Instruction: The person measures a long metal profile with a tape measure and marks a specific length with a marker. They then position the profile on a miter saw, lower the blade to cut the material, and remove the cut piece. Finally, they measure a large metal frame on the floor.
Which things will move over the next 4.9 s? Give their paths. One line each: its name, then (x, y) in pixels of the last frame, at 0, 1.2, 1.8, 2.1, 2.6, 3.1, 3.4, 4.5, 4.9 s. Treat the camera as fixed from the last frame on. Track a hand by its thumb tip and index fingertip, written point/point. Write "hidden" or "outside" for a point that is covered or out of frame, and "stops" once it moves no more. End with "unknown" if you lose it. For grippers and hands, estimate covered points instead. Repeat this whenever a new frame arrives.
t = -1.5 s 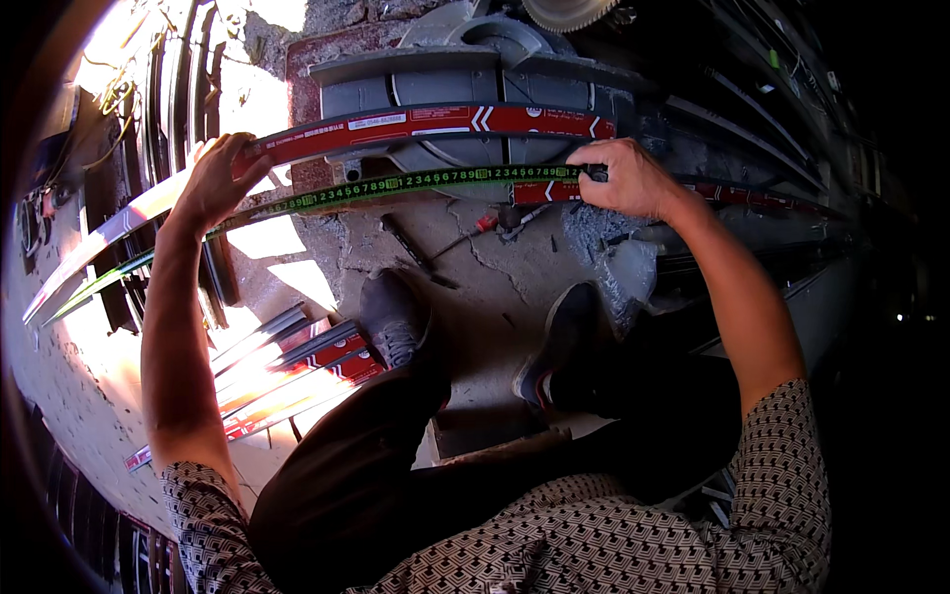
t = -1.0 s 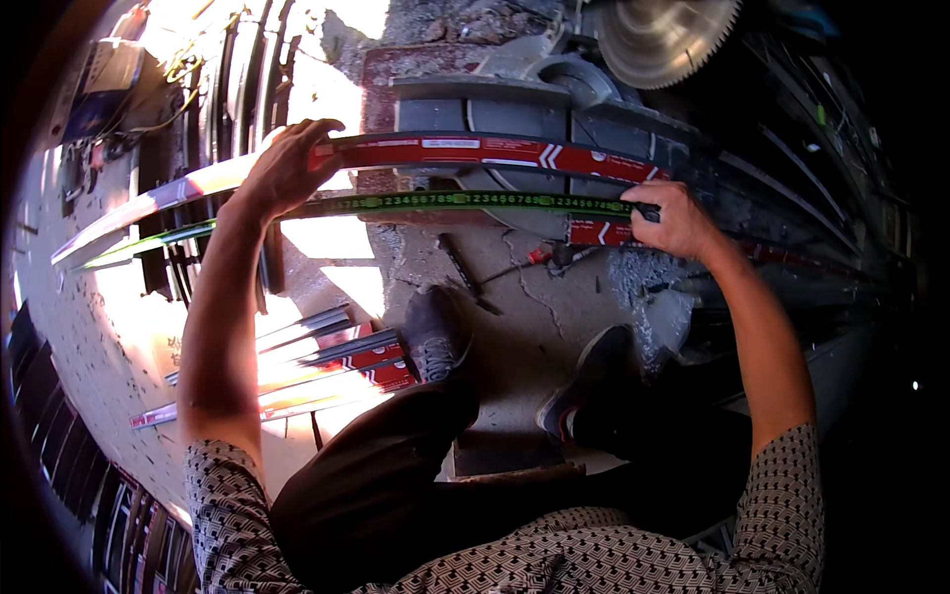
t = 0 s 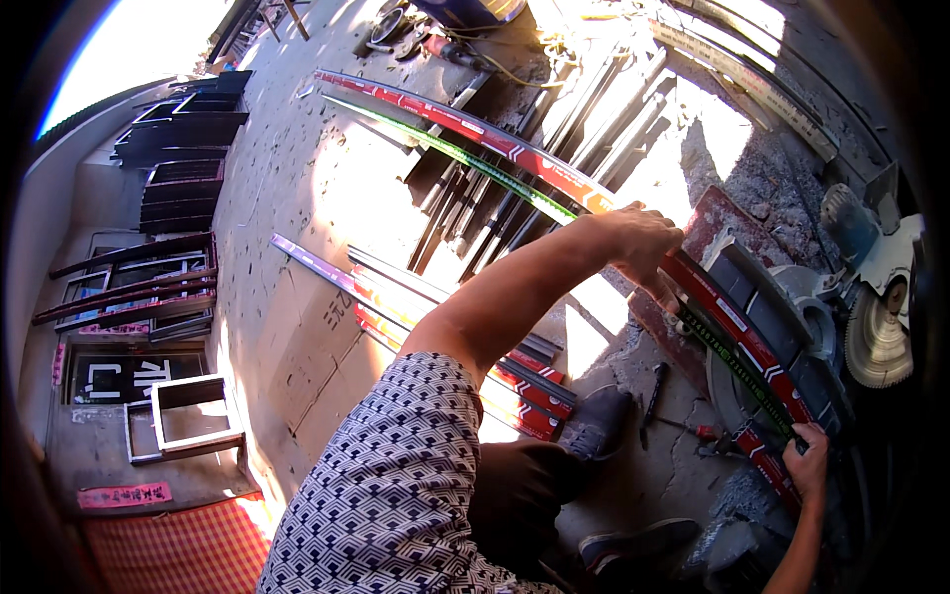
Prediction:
long metal profile with red film: (586, 190) (573, 178) (571, 175) stops
tape measure with green blade: (653, 285) (632, 251) (635, 248) (634, 249) (640, 252) (644, 254) (643, 254) (633, 247) (633, 246)
left hand: (667, 308)/(667, 256) (614, 247)/(609, 240) (621, 244)/(620, 237) (624, 240)/(623, 229) (622, 235)/(625, 227) (627, 226)/(630, 229) (625, 226)/(630, 230) (616, 225)/(619, 223) (621, 226)/(612, 217)

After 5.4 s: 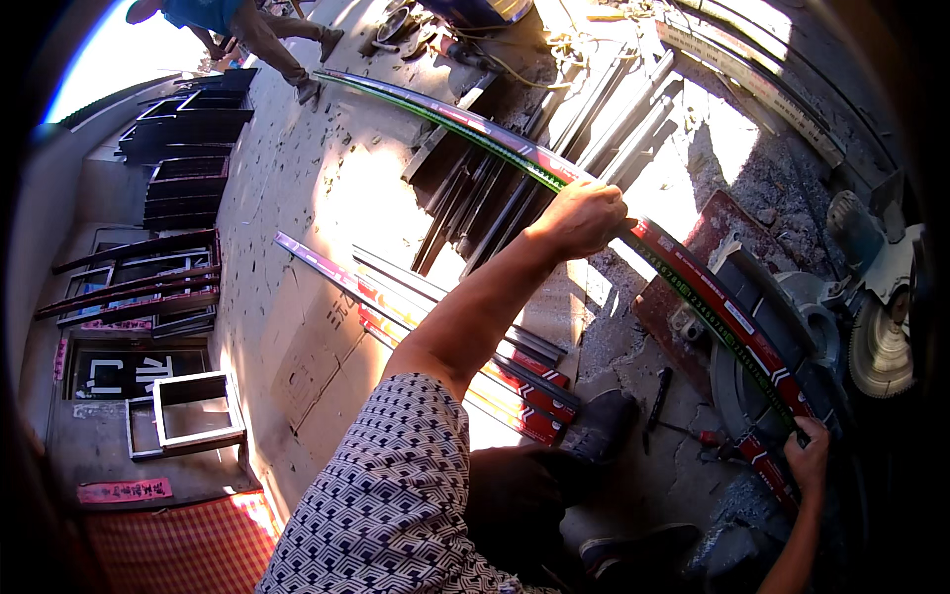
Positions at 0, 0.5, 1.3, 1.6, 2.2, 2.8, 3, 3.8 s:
long metal profile with red film: (576, 174) (574, 173) (572, 168) (673, 251) (680, 262) (680, 259) (678, 260) (708, 280)
tape measure with green blade: (638, 247) (636, 245) (639, 245) (689, 295) (707, 312) (716, 313) stops
left hand: (629, 228)/(613, 219) (630, 225)/(615, 218) (627, 222)/(618, 217) (642, 259)/(662, 229) (633, 247)/(653, 226) (634, 245)/(653, 222) (631, 243)/(649, 220) (629, 240)/(646, 216)
right hand: (794, 438)/(797, 423) (794, 436)/(796, 422) (792, 439)/(794, 425) (790, 433)/(789, 420) (787, 431)/(789, 415) (794, 418)/(803, 407) (796, 412)/(805, 409) (797, 402)/(811, 396)

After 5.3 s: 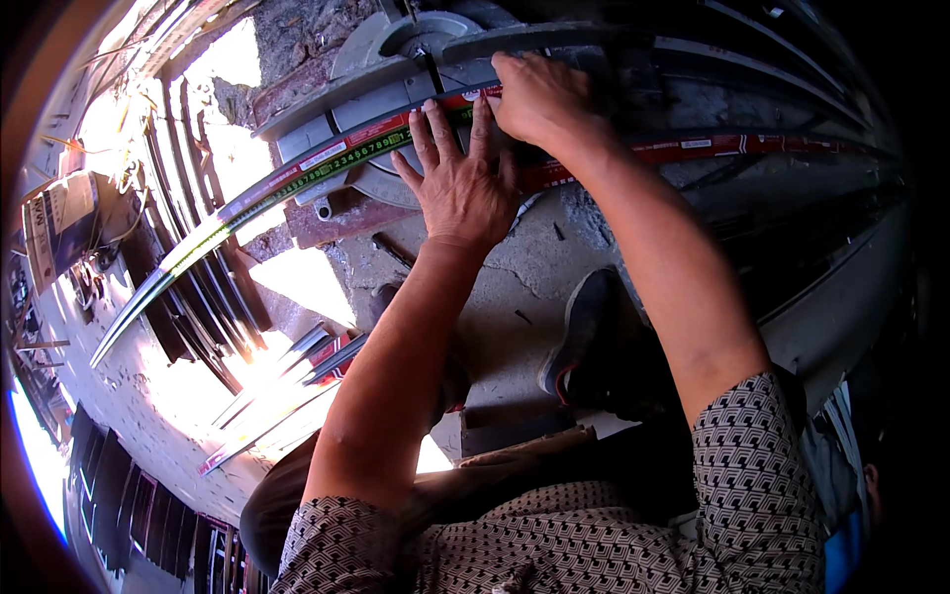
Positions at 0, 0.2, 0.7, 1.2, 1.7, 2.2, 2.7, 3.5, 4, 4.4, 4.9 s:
long metal profile with red film: (289, 172) (287, 173) (286, 173) (302, 163) (324, 154) (322, 157) (353, 148) (316, 156) stops
tape measure with green blade: (327, 168) (324, 170) (318, 171) (336, 161) (361, 151) (354, 154) (350, 167) (353, 154) stops
white marker pen: (518, 215) (518, 215) (518, 215) (518, 215) (518, 215) (510, 219) (521, 202) (552, 151) (573, 65) (526, 78) (519, 82)
right hand: (495, 97)/(506, 71) (493, 98)/(506, 71) (506, 91)/(524, 64) (507, 84)/(533, 58) (598, 195)/(599, 198) (516, 192)/(536, 194) (566, 215)/(571, 229) (532, 151)/(538, 147) (556, 65)/(556, 56) (513, 89)/(512, 77) (511, 94)/(507, 81)

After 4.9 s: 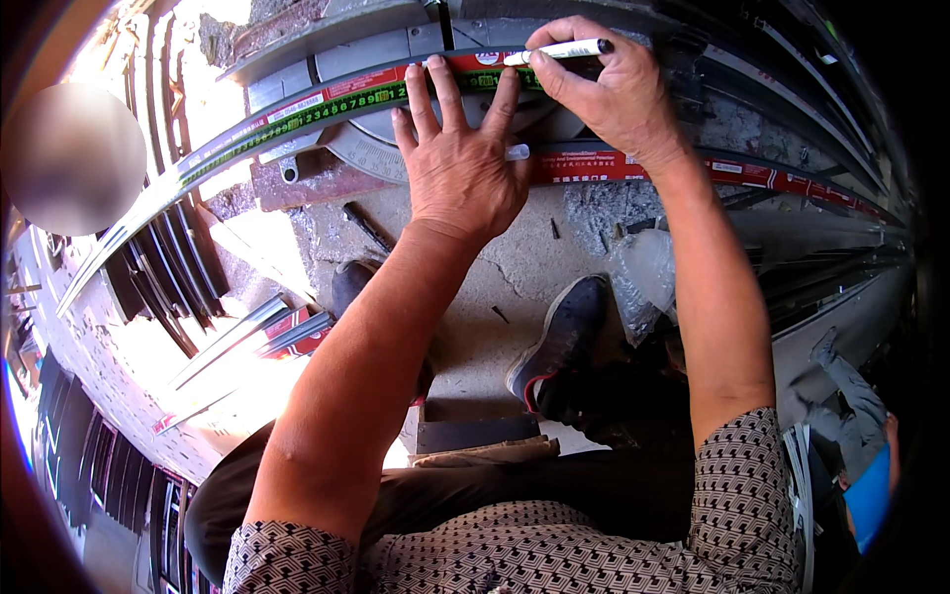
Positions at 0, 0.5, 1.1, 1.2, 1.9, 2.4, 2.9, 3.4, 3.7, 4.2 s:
long metal profile with red film: (294, 108) (295, 108) (295, 108) (295, 108) (293, 109) (287, 110) (282, 111) (290, 102) (292, 106) (276, 117)
tape measure with green blade: (334, 107) (334, 107) (335, 107) (334, 107) (332, 107) (320, 117) (313, 120) (329, 115) (334, 118) (311, 125)
white marker pen: (560, 52) (553, 54) (553, 54) (552, 54) (553, 50) (650, 116) (569, 139) (561, 139) (615, 199) (539, 209)
right hand: (538, 66)/(536, 51) (535, 69)/(531, 53) (532, 71)/(529, 54) (533, 70)/(530, 53) (534, 62)/(531, 44) (624, 100)/(622, 100) (547, 143)/(550, 135) (539, 132)/(537, 140) (614, 179)/(602, 198) (589, 124)/(635, 104)

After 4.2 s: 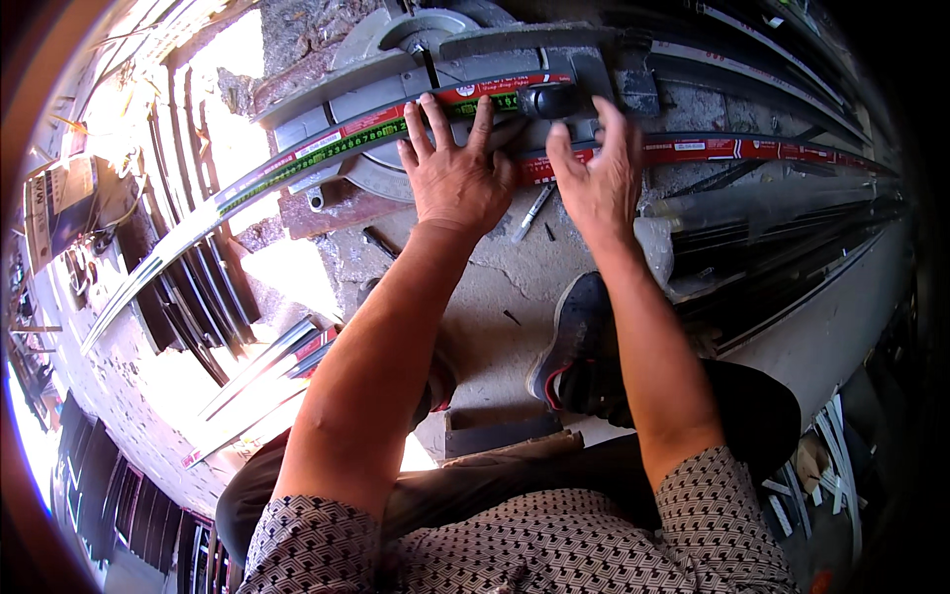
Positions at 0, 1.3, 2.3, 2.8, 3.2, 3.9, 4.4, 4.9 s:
long metal profile with red film: (304, 150) (247, 186) (273, 165) (298, 155) (304, 158) (294, 161) (287, 152) (281, 139)
tape measure with green blade: (341, 147) (366, 147) (356, 304) (373, 300) stops
left hand: (501, 156)/(487, 98) (348, 126)/(324, 127) (314, 145)/(289, 151) (313, 147)/(285, 161) (316, 162)/(287, 161) (277, 177)/(279, 160) (268, 161)/(266, 158) (254, 158)/(259, 146)
right hand: (558, 130)/(594, 107) (522, 110)/(526, 95) (526, 283)/(532, 269) (534, 119)/(550, 118) (530, 99)/(557, 86) (531, 100)/(558, 86) (514, 87)/(546, 79) (498, 79)/(529, 71)

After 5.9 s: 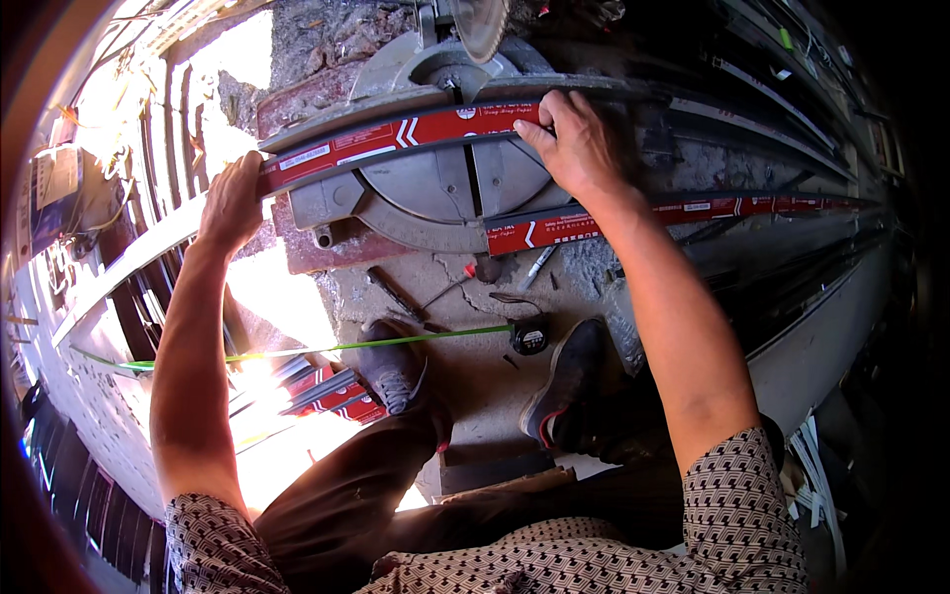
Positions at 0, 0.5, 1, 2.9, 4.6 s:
miter saw with teal handle: (478, 28) (478, 28) (478, 28) outside (322, 231)

